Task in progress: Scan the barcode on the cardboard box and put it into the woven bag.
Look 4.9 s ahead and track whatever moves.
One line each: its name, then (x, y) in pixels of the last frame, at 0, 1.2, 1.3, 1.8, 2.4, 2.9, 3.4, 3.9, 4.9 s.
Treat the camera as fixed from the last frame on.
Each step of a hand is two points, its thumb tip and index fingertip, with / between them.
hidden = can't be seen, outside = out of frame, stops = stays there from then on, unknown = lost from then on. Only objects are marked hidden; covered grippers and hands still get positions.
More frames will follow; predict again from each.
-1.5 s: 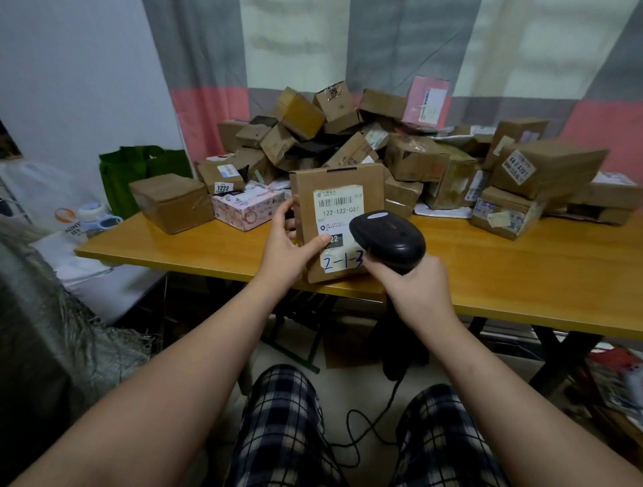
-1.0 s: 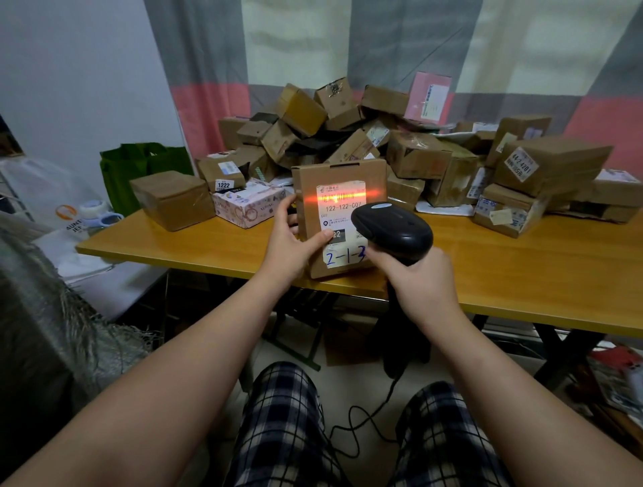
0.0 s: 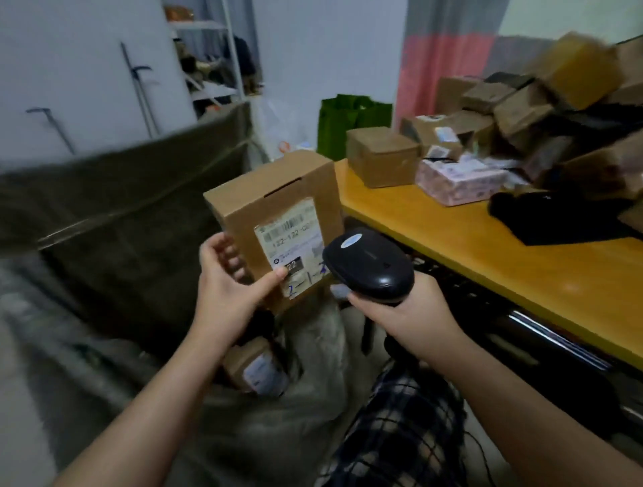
black handheld barcode scanner: (371, 271) (247, 346) (246, 345) (285, 288) (483, 192) (484, 180) (540, 211) outside outside
flat cardboard box marked 2-1-3: (279, 229) (145, 361) (152, 348) (144, 372) hidden hidden hidden hidden hidden
taped cardboard box labelled 102: (382, 156) (382, 156) (382, 156) (382, 156) (382, 156) (385, 173) (436, 198) (547, 253) (586, 246)
left hand: (287, 272)/(233, 230) (164, 380)/(115, 362) (168, 372)/(127, 345) (234, 307)/(222, 282) (407, 183)/(398, 155) (413, 182)/(395, 163) (419, 190)/(405, 197) (531, 283)/(572, 198) (591, 271)/(550, 234)
right hand: (345, 298)/(352, 276) (243, 365)/(253, 353) (240, 365)/(251, 352) (275, 310)/(289, 304) (450, 199)/(463, 182) (452, 181)/(459, 173) (484, 232)/(503, 201) outside outside

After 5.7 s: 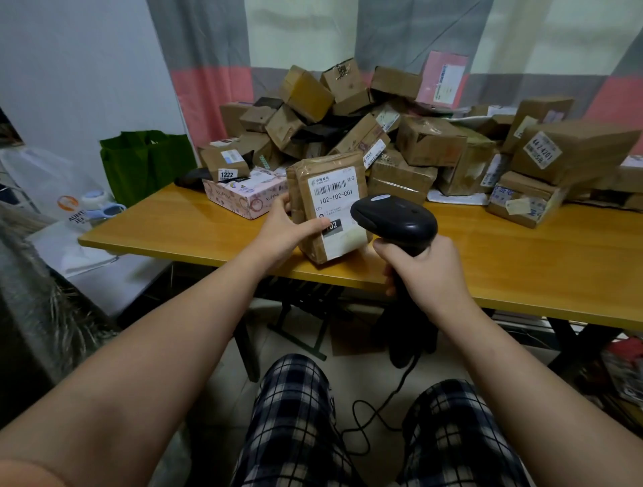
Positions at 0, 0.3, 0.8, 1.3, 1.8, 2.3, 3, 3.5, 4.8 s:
black handheld barcode scanner: (400, 229) (400, 224) (395, 226) (210, 307) (135, 357) (164, 334) (235, 281) (402, 229) (403, 231)
taped cardboard box labelled 102: (329, 207) (326, 205) (320, 203) (128, 297) (1, 430) (83, 399) hidden hidden hidden
black plastic mailer labelled 060: (337, 200) (337, 200) (337, 200) (337, 200) (337, 200) (337, 200) (337, 200) (337, 200) (308, 233)
left hand: (327, 221)/(293, 192) (326, 219)/(291, 193) (323, 216)/(287, 189) (143, 339)/(61, 299) (23, 430)/outside (66, 408)/(28, 419) (136, 327)/(107, 310) (332, 234)/(320, 209) (288, 240)/(301, 234)
right hand: (375, 242)/(380, 244) (375, 237)/(381, 242) (369, 240)/(375, 244) (188, 344)/(193, 318) (114, 395)/(123, 369) (149, 369)/(155, 340) (217, 305)/(223, 289) (380, 239)/(390, 254) (374, 248)/(381, 248)

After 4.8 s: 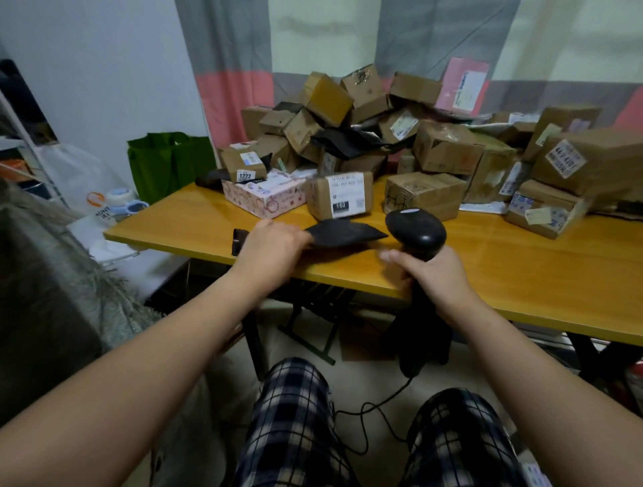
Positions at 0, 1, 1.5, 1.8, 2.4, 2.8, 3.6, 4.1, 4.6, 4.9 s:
black handheld barcode scanner: (417, 237) (434, 218) (399, 213) (400, 211) (303, 244) (160, 328) (165, 333) (297, 249) (407, 234) (407, 235)
black plastic mailer labelled 060: (321, 236) (350, 205) (336, 192) (339, 192) (255, 211) (46, 334) (102, 389) (81, 424) stops
small printed cardboard box labelled 150: (340, 195) (340, 195) (340, 195) (340, 195) (340, 195) (340, 195) (340, 195) (340, 195) (349, 199) (352, 210)
left hand: (301, 241)/(314, 236) (337, 231)/(339, 224) (325, 215)/(326, 205) (325, 214)/(327, 208) (240, 251)/(242, 244) (25, 377)/(24, 381) (89, 384)/(75, 380) (239, 273)/(233, 266) (341, 214)/(323, 173) (342, 219)/(335, 190)
right hand: (387, 253)/(393, 253) (400, 230)/(407, 226) (371, 227)/(381, 247) (375, 223)/(383, 244) (274, 264)/(287, 267) (144, 353)/(155, 349) (151, 353)/(167, 356) (280, 265)/(289, 271) (386, 242)/(389, 249) (385, 244)/(387, 248)

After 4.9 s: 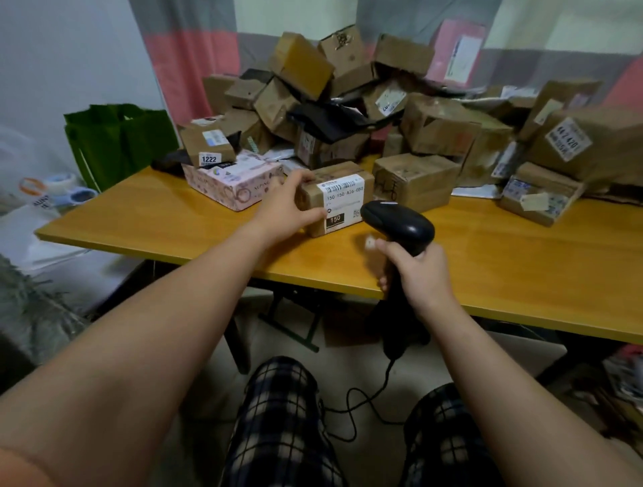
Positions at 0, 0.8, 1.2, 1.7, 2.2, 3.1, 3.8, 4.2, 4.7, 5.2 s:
black handheld barcode scanner: (402, 231) (402, 262) (406, 262) (259, 279) (50, 402) (193, 272) (332, 192) (296, 160) (254, 150) (331, 191)
small printed cardboard box labelled 150: (336, 198) (321, 205) (321, 204) (196, 255) outside (12, 452) stops
small cardboard box labelled 1222: (207, 145) (207, 145) (207, 145) (207, 145) (207, 145) (207, 145) (207, 145) (207, 145) (200, 148) (257, 184)
pink patterned box: (232, 180) (232, 180) (232, 180) (232, 180) (232, 180) (232, 180) (232, 180) (249, 179) (238, 193) (303, 247)
narrow black plastic mailer: (170, 162) (170, 162) (170, 162) (170, 162) (170, 162) (170, 162) (170, 162) (170, 162) (170, 162) (208, 191)
left hand: (326, 210)/(316, 175) (309, 237)/(278, 175) (309, 234)/(280, 173) (187, 313)/(121, 251) outside (139, 316)/(128, 294) (268, 198)/(256, 180) (231, 170)/(209, 156) (216, 165)/(195, 149) (274, 203)/(249, 180)
right hand: (376, 242)/(379, 246) (377, 280)/(385, 295) (380, 279)/(385, 289) (236, 312)/(242, 307) (34, 440)/(61, 421) (176, 293)/(186, 296) (307, 202)/(312, 199) (270, 155)/(278, 159) (230, 143)/(240, 155) (313, 211)/(316, 208)

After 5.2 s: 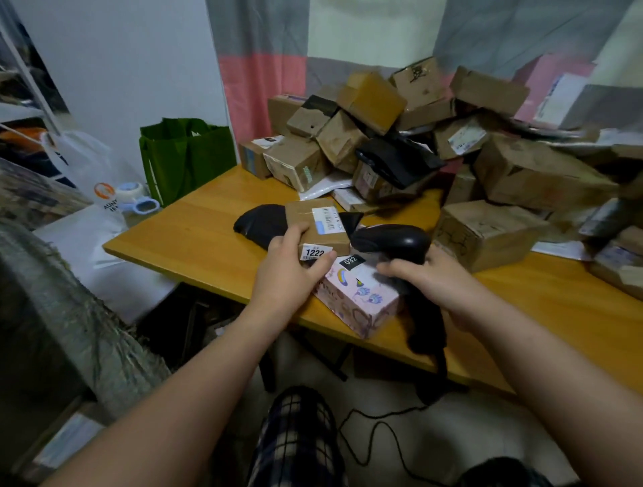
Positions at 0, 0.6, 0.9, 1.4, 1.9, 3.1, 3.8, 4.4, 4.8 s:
black handheld barcode scanner: (399, 248) (463, 289) (481, 292) (457, 335) (453, 336) (168, 388) (431, 343) (551, 333) (553, 333)
small cardboard box labelled 1222: (318, 229) (356, 212) (378, 220) (377, 237) (374, 225) (121, 408) (100, 424) stops
pink patterned box: (354, 291) (382, 278) (382, 278) (382, 278) (382, 278) (382, 278) (382, 278) (430, 296) (440, 299)
narrow black plastic mailer: (265, 225) (320, 251) stops
left hand: (332, 249)/(308, 220) (347, 231)/(323, 214) (347, 229)/(350, 206) (341, 239)/(336, 221) (336, 234)/(331, 214) (80, 421)/(56, 404) (331, 334)/(321, 297) (485, 381)/(469, 317) (455, 313)/(422, 288)
right hand: (376, 268)/(379, 264) (440, 314)/(454, 299) (452, 319)/(469, 319) (424, 357)/(435, 331) (422, 361)/(427, 325) (149, 418)/(168, 412) (396, 359)/(407, 356) (499, 343)/(535, 321) (510, 363)/(527, 327)

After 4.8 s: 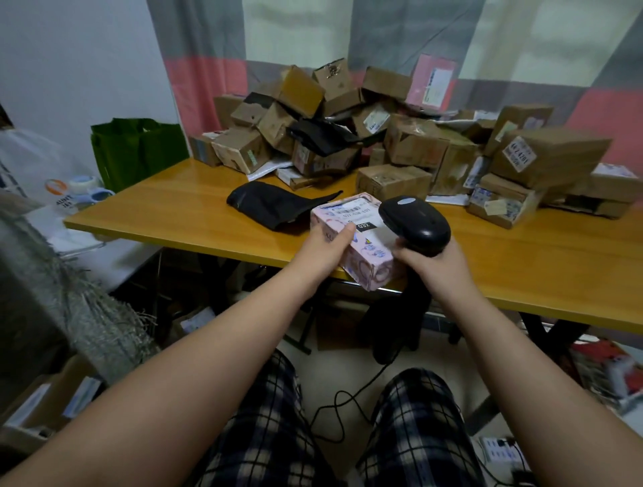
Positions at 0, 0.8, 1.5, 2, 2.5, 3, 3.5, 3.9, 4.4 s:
black handheld barcode scanner: (416, 229) (377, 223) (381, 217) (275, 236) (54, 354) (45, 383) (51, 389) (126, 303) (344, 226)
pink patterned box: (360, 238) (320, 198) (320, 196) (221, 212) outside outside outside outside outside
left hand: (354, 225)/(337, 219) (302, 219)/(279, 184) (300, 221)/(283, 193) (207, 255)/(178, 227) outside outside outside (79, 346)/(58, 329) (297, 241)/(282, 212)
right hand: (391, 254)/(403, 231) (351, 235)/(358, 237) (355, 229)/(360, 243) (250, 256)/(260, 255) (34, 385)/(57, 371) (30, 412)/(62, 402) (34, 416)/(64, 407) (109, 327)/(128, 324) (324, 236)/(331, 238)

